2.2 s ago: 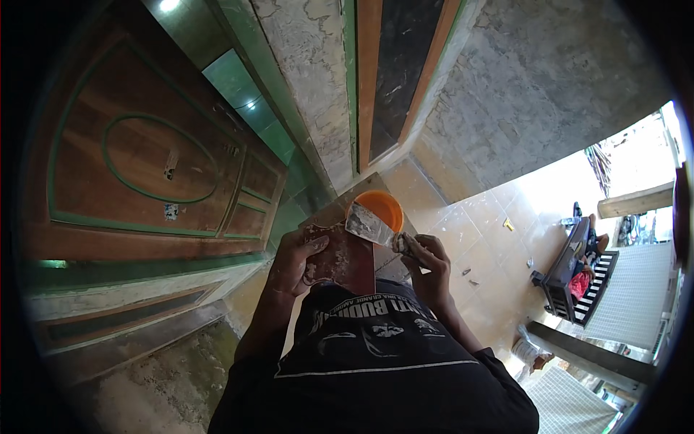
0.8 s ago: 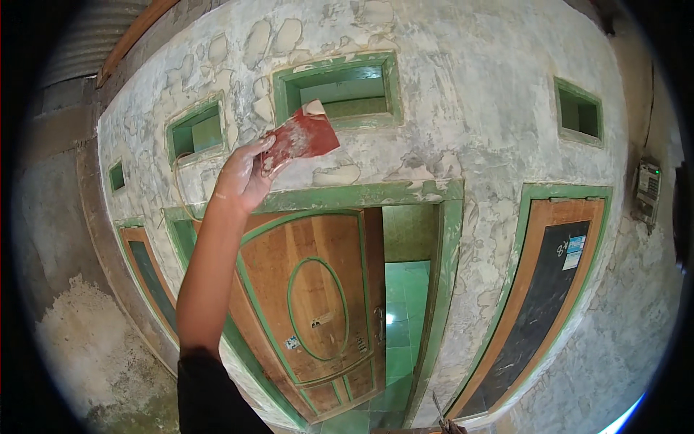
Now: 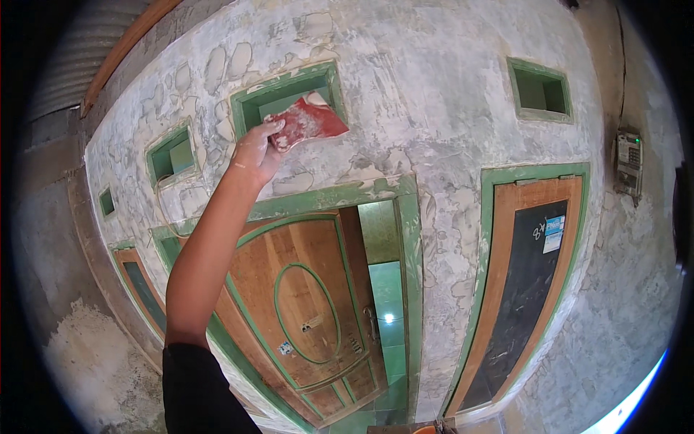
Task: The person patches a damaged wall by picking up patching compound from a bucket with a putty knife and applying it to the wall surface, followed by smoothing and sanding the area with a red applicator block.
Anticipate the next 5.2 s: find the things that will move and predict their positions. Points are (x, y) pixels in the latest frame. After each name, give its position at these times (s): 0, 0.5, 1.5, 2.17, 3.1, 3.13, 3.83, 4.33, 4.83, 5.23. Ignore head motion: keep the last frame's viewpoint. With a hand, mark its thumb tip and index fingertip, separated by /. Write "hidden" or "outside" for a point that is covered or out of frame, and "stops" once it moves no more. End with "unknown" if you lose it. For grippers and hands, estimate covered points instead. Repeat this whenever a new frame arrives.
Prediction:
red plastic scraper: (308, 122) (341, 3) (360, 65) (347, 57) (393, 92) (398, 99) (466, 310) (430, 368) (416, 345) (431, 369)
metal putty knife: hidden hidden hidden (469, 415) (472, 411) (472, 412) (481, 366) (495, 364) (481, 389) (466, 380)
left hand: (280, 122)/(285, 115) (347, 19)/outside (379, 92)/(373, 74) (316, 56)/(321, 55) (413, 120)/(418, 104) (412, 125)/(418, 109) (440, 300)/(447, 283) (415, 349)/(426, 343) (402, 330)/(411, 322) (415, 357)/(423, 347)
right hand: outside/(440, 428) (449, 433)/(450, 423) (460, 432)/(461, 421) (466, 433)/(466, 424) (470, 433)/(468, 430) (470, 433)/(467, 430) (494, 397)/(473, 395) (492, 399)/(481, 396) (476, 419)/(473, 412) (479, 409)/(457, 417)

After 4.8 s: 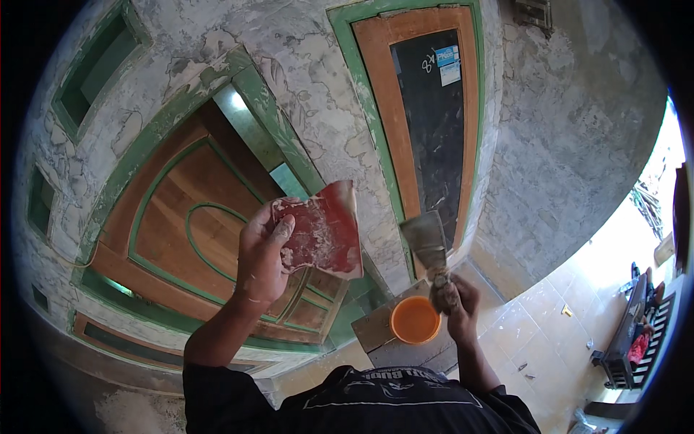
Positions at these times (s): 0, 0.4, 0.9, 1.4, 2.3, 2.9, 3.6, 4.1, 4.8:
red plastic scraper: (322, 231) (353, 252) (298, 209) (301, 218) (270, 249) (336, 271) (323, 267) (315, 272) (388, 298)
metal putty knife: (430, 252) (406, 248) (378, 275) (326, 280) (367, 270) (383, 248) (366, 258) (405, 263) (429, 293)
left hand: (296, 220)/(303, 206) (326, 247)/(331, 230) (272, 232)/(276, 205) (280, 254)/(299, 228) (259, 281)/(245, 271) (303, 273)/(299, 262) (300, 265)/(305, 253) (294, 268)/(296, 260) (368, 293)/(366, 281)
right hand: (442, 289)/(435, 280) (438, 278)/(419, 294) (410, 307)/(391, 317) (378, 315)/(365, 334) (400, 300)/(379, 315) (419, 278)/(404, 296) (392, 297)/(390, 290) (416, 296)/(416, 286) (452, 318)/(436, 330)

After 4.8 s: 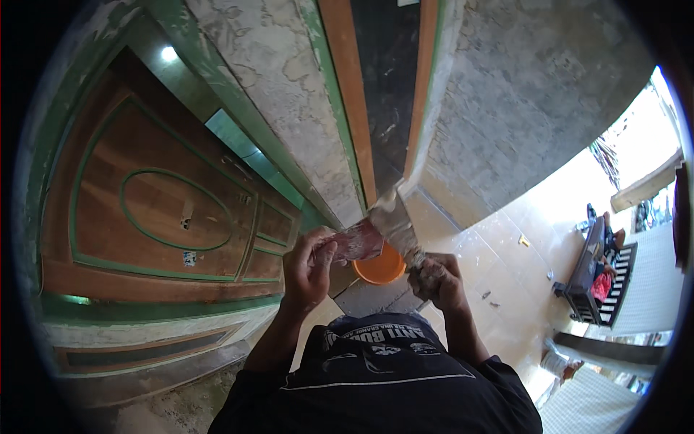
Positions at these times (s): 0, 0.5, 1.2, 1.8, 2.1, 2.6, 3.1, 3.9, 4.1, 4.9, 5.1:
red plastic scraper: (354, 242) (340, 260) (335, 252) (303, 275) (298, 278) (294, 283) (290, 283) (302, 277) (295, 278) (279, 289) (311, 287)
metal putty knife: (399, 231) (369, 255) (389, 240) (379, 263) (381, 268) (379, 263) (373, 260) (369, 263) (368, 262) (389, 267) (395, 274)
left hand: (328, 240)/(324, 225) (349, 234)/(360, 219) (317, 252)/(316, 245) (287, 275)/(283, 269) (281, 278)/(277, 274) (276, 282)/(269, 276) (274, 284)/(266, 279) (284, 276)/(278, 271) (280, 278)/(274, 272) (264, 293)/(257, 287) (296, 288)/(293, 286)
right hand: (431, 258)/(412, 272) (413, 279)/(389, 295) (408, 259)/(407, 266) (381, 262)/(382, 259) (381, 261)/(387, 260) (380, 260)/(385, 259) (374, 259)/(384, 261) (373, 262)/(379, 266) (375, 259)/(380, 263) (416, 274)/(410, 275) (416, 291)/(409, 290)

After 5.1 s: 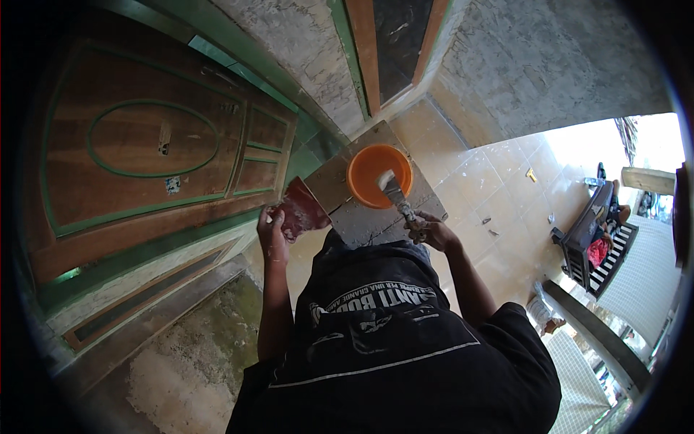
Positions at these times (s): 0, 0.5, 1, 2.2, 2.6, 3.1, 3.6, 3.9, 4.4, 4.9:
red plastic scraper: (298, 209) (329, 206) (353, 204) (353, 188) (363, 176) (366, 181) (367, 180) (352, 178) (355, 194) (368, 163)
metal putty knife: (396, 195) (392, 195) (378, 207) (407, 205) (392, 209) (394, 203) (401, 204) (406, 204) (399, 197) (416, 197)
left hand: (281, 212)/(278, 209) (313, 204)/(313, 200) (343, 190)/(343, 186) (344, 173)/(346, 166) (353, 177)/(354, 167) (356, 185)/(360, 178) (345, 193)/(359, 186) (337, 186)/(350, 181) (347, 180)/(357, 172) (355, 165)/(354, 151)
right hand: (419, 218)/(410, 215) (408, 213)/(401, 220) (399, 219)/(399, 209) (425, 222)/(421, 241) (411, 227)/(407, 247) (410, 222)/(407, 238) (422, 217)/(418, 241) (424, 223)/(418, 243) (415, 222)/(424, 207) (434, 229)/(418, 231)

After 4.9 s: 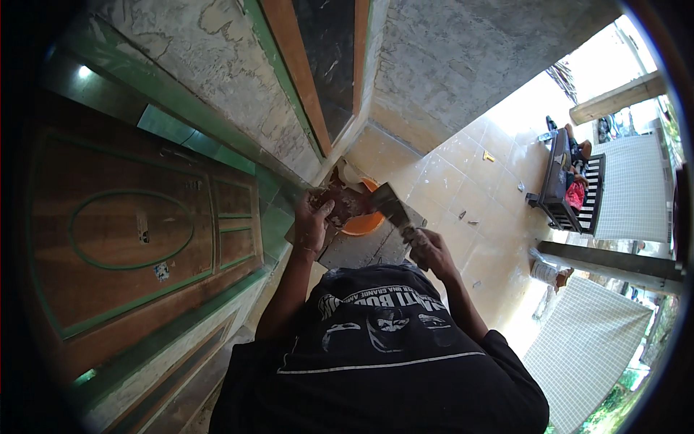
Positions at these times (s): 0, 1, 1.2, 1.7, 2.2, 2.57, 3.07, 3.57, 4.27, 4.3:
red plastic scraper: (343, 196) (368, 213) (357, 222) (328, 213) (320, 204) (337, 214) (342, 231) (323, 221) (367, 222) (364, 222)
metal putty knife: (395, 212) (407, 200) (388, 207) (395, 209) (376, 205) (370, 206) (367, 209) (397, 193) (379, 195) (378, 197)
left hand: (332, 202)/(327, 190) (354, 215)/(351, 202) (342, 215)/(337, 198) (312, 214)/(307, 196) (319, 202)/(334, 198) (330, 205)/(340, 203) (324, 215)/(329, 203) (306, 214)/(313, 204) (349, 218)/(353, 209) (346, 215)/(349, 207)
right hand: (420, 232)/(407, 241) (426, 225)/(412, 229) (414, 230)/(422, 215) (421, 232)/(425, 216) (402, 220)/(394, 232) (394, 223)/(386, 237) (397, 219)/(398, 206) (416, 222)/(413, 218) (392, 226)/(391, 208) (393, 227)/(392, 209)

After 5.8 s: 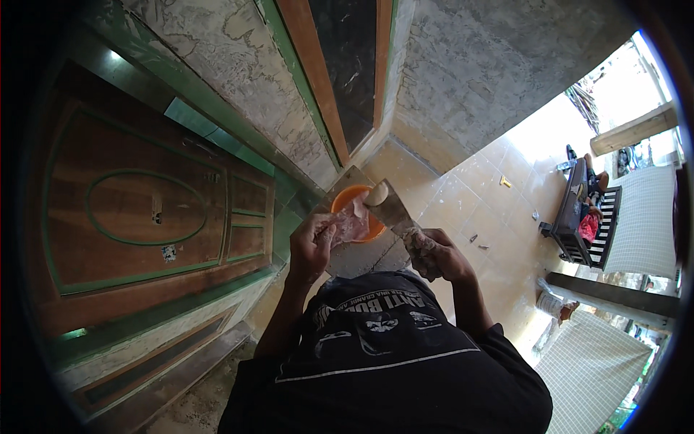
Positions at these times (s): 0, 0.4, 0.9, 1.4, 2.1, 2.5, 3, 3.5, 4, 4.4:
red plastic scraper: (349, 221) (342, 237) (318, 207) (351, 219) (327, 229) (320, 197) (353, 218) (342, 232) (319, 224) (337, 211)
metal putty knife: (395, 215) (377, 216) (396, 213) (384, 210) (389, 213) (379, 222) (389, 208) (391, 210) (415, 198) (375, 217)
left hand: (330, 227)/(333, 218) (324, 221)/(327, 212) (300, 210)/(300, 199) (338, 231)/(336, 223) (305, 222)/(308, 212) (304, 212)/(296, 200) (336, 224)/(331, 219) (325, 223)/(323, 213) (300, 218)/(304, 208) (320, 206)/(329, 201)
right hand: (422, 229)/(416, 253) (398, 238)/(405, 224) (416, 237)/(410, 246) (412, 225)/(400, 252) (413, 232)/(418, 212) (417, 246)/(404, 263) (425, 230)/(410, 256) (422, 232)/(424, 211) (433, 232)/(419, 233) (412, 238)/(398, 261)

